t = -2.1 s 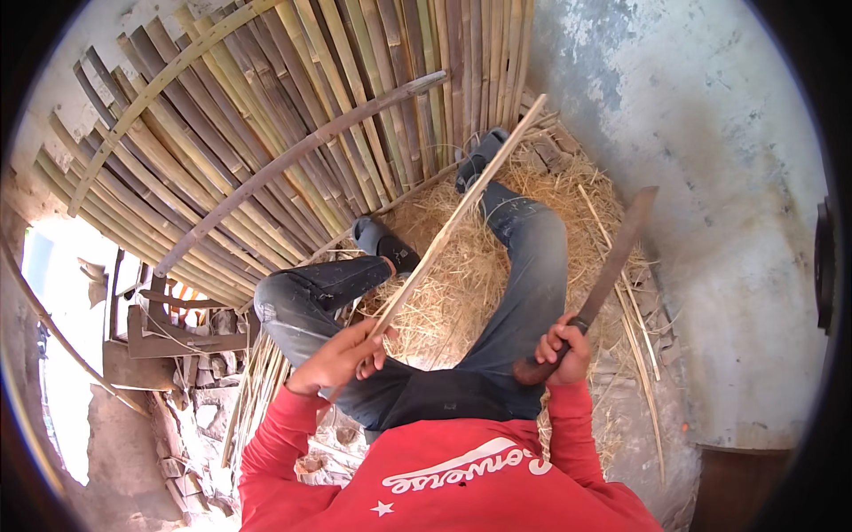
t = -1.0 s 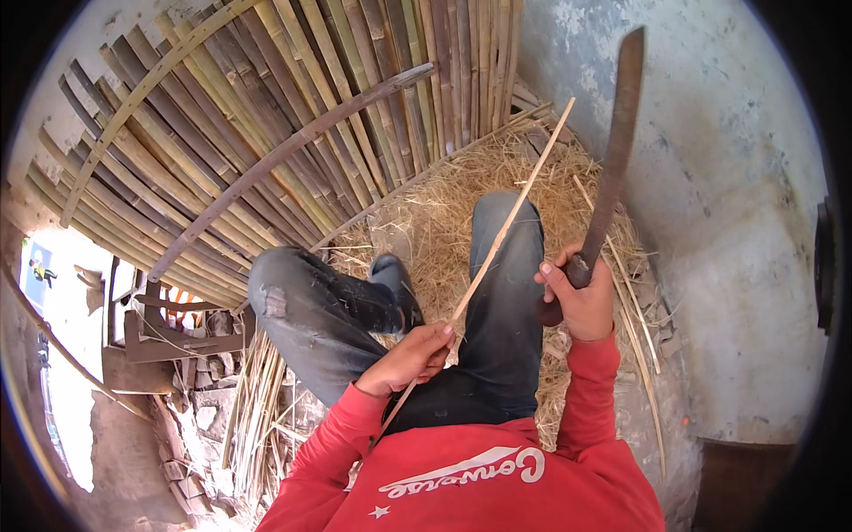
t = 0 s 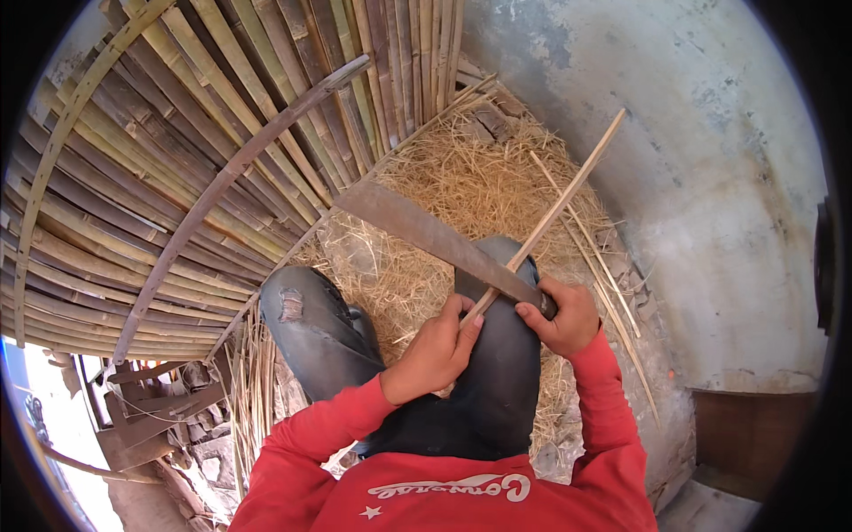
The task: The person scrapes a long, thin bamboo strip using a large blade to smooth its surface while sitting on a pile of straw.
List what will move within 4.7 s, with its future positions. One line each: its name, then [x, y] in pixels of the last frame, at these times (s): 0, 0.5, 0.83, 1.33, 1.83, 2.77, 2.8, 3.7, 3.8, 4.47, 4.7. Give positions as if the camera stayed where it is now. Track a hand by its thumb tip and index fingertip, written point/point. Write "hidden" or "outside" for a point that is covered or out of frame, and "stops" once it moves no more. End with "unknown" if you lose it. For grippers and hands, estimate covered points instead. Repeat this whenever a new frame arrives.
long thin bamboo strip: [506, 274] [488, 276] [454, 280] [444, 283] [441, 274] [442, 284] [443, 285] [442, 285] [440, 287] [443, 294] [429, 290]
machete with dark handle: [453, 247] [448, 238] [422, 241] [415, 241] [461, 117] [530, 135] [524, 133] [453, 240] [454, 236] [502, 182] [508, 180]
left hand: [479, 318]/[471, 308] [474, 315]/[462, 307] [449, 310]/[437, 305] [442, 306]/[431, 304] [433, 313]/[431, 313] [432, 324]/[422, 322] [432, 322]/[422, 319] [435, 316]/[425, 308] [430, 328]/[418, 309] [373, 441]/[360, 418] [338, 429]/[332, 426]
right hand: [514, 310]/[540, 303] [510, 291]/[530, 284] [482, 288]/[504, 278] [475, 278]/[503, 267] [501, 173]/[521, 186] [545, 169]/[543, 202] [542, 175]/[539, 207] [498, 264]/[500, 285] [500, 262]/[500, 283] [532, 213]/[524, 233] [539, 211]/[528, 229]

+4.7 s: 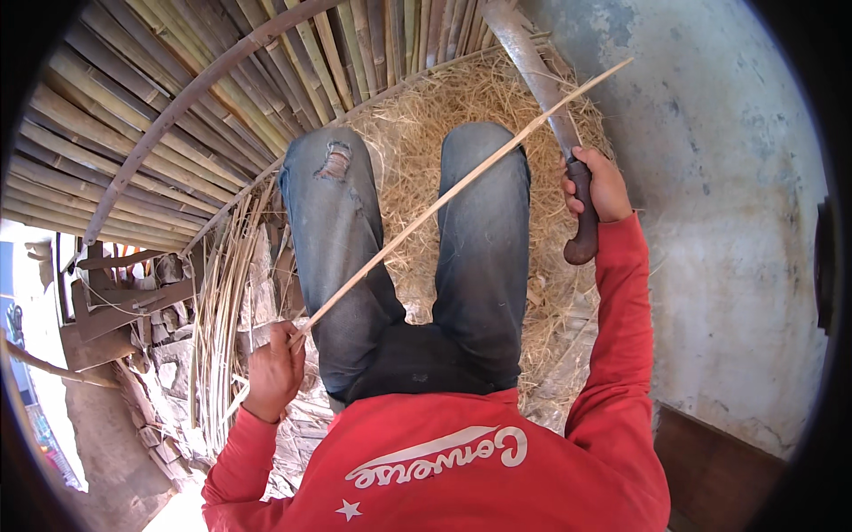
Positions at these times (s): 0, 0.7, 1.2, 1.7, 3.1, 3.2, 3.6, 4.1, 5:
long thin bamboo strip: [439, 203] [436, 197] [429, 199] [467, 183] [450, 212] [451, 208] [447, 201] [449, 216] [444, 220]
machete with dark handle: [554, 106] [481, 154] [593, 125] [555, 106] [452, 146] [449, 141] [486, 92] [530, 68] [533, 114]
left hand: [301, 342]/[296, 336] [303, 281]/[294, 282] [295, 298]/[271, 266] [455, 208]/[448, 194] [416, 267]/[404, 271] [417, 267]/[406, 270] [412, 270]/[399, 274] [411, 284]/[397, 283] [396, 288]/[391, 280]
right hand: [579, 147]/[563, 163] [515, 189]/[506, 216] [603, 156]/[588, 168] [563, 158]/[550, 169] [506, 195]/[537, 196] [511, 182]/[542, 185] [524, 146]/[549, 158] [562, 115]/[587, 133] [563, 169]/[573, 186]

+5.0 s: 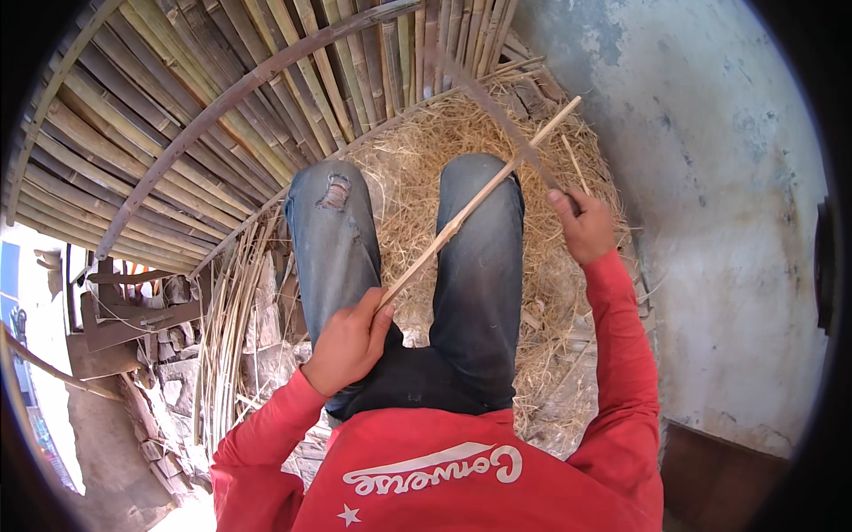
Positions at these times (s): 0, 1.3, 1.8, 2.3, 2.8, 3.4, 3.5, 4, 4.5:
long thin bamboo strip: [435, 247] [433, 250] [432, 255] [406, 260] [418, 246] [418, 241] stops
machete with dark handle: [519, 142] [453, 174] [430, 201] [636, 107] [519, 141] [552, 123] [554, 113] [545, 110] [470, 151]
left hand: [390, 311]/[386, 304] [404, 299]/[397, 262] [391, 309]/[385, 266] [355, 336]/[348, 290] [374, 301]/[377, 250] [384, 295]/[380, 252] [385, 297]/[381, 254] [389, 292]/[386, 250] [398, 277]/[392, 238]
right hand: [549, 194]/[562, 209] [503, 220]/[530, 221] [492, 248]/[522, 243] [642, 148]/[632, 178] [554, 186]/[552, 220] [570, 154]/[565, 172] [565, 148]/[564, 163] [551, 137]/[548, 154] [499, 187]/[503, 188]

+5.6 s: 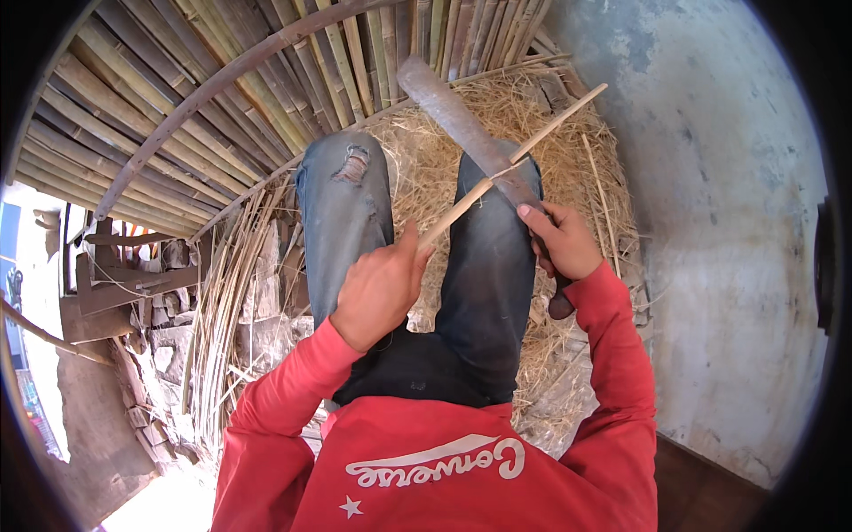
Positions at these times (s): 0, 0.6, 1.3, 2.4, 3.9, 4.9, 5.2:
long thin bamboo strip: [442, 225] [452, 238] [433, 218] [448, 215] [457, 243] [459, 238] [449, 241]
machete with dark handle: [493, 162] [559, 125] [538, 146] [565, 135] [477, 163] [563, 86] [470, 160]
left hand: [424, 252]/[411, 221] [430, 267]/[425, 234] [417, 244]/[411, 215] [444, 242]/[435, 218] [428, 274]/[437, 282] [424, 272]/[430, 294] [415, 277]/[425, 298]
right hand: [522, 209]/[526, 234] [512, 190]/[532, 191] [505, 240]/[526, 228] [527, 245]/[549, 224] [525, 222]/[550, 216] [588, 133]/[599, 147] [528, 200]/[554, 192]

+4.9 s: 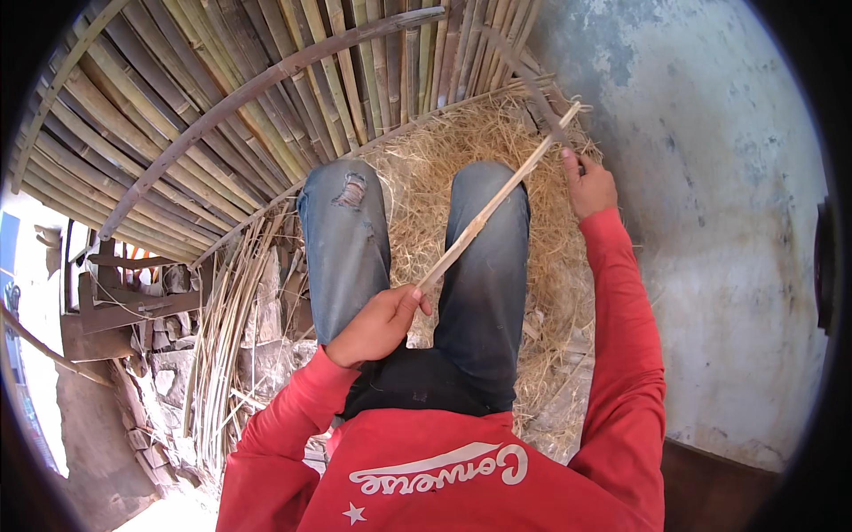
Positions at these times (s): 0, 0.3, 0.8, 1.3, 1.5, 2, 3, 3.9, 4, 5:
long thin bamboo strip: [450, 257] [441, 260] [448, 263] [439, 258] [431, 260] [430, 257] [430, 261] [428, 270] [424, 272] [432, 254]
machete with dark handle: [542, 106] [457, 184] [605, 119] [465, 182] [539, 119] [552, 146] [490, 158] [449, 202] [461, 182] [467, 178]
left hand: [419, 290]/[426, 311] [410, 295]/[421, 315] [414, 298]/[422, 316] [409, 289]/[417, 313] [393, 298]/[404, 322] [388, 295]/[390, 307] [397, 306]/[389, 322] [386, 316]/[381, 341] [382, 318]/[377, 343] [394, 296]/[395, 326]
right hand: [567, 149]/[580, 161] [513, 218]/[538, 208] [609, 147]/[601, 178] [513, 223]/[535, 218] [562, 164]/[576, 176] [564, 174]/[569, 190] [531, 202]/[551, 203] [519, 215]/[543, 202] [528, 202]/[551, 190] [512, 220]/[541, 212]

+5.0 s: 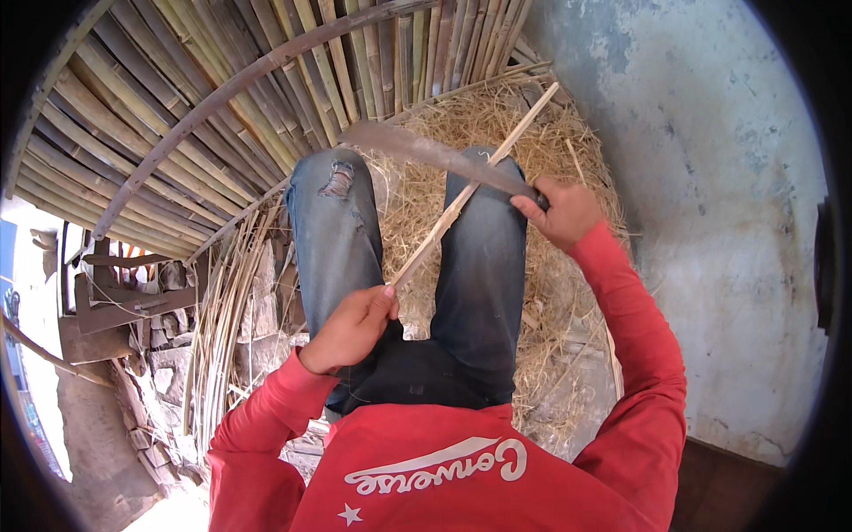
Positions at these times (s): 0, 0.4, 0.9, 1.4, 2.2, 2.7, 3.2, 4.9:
long thin bamboo strip: [427, 243] [433, 245] [426, 256] [414, 271] [432, 260] [436, 250] [435, 257] [419, 281]
machete with dark handle: [463, 165] [475, 151] [444, 203] [486, 146] [509, 144] [453, 173] [466, 172] [563, 113]
left hand: [389, 287]/[391, 318] [399, 289]/[398, 318] [392, 297]/[393, 328] [369, 318]/[372, 351] [398, 307]/[384, 318] [408, 293]/[393, 307] [401, 308]/[387, 315] [371, 327]/[375, 357]
right hand: [511, 208]/[540, 200] [516, 205]/[544, 202] [514, 213]/[542, 201] [537, 179]/[562, 172] [540, 185]/[560, 189] [507, 217]/[532, 203] [523, 208]/[549, 206] [580, 155]/[597, 166]

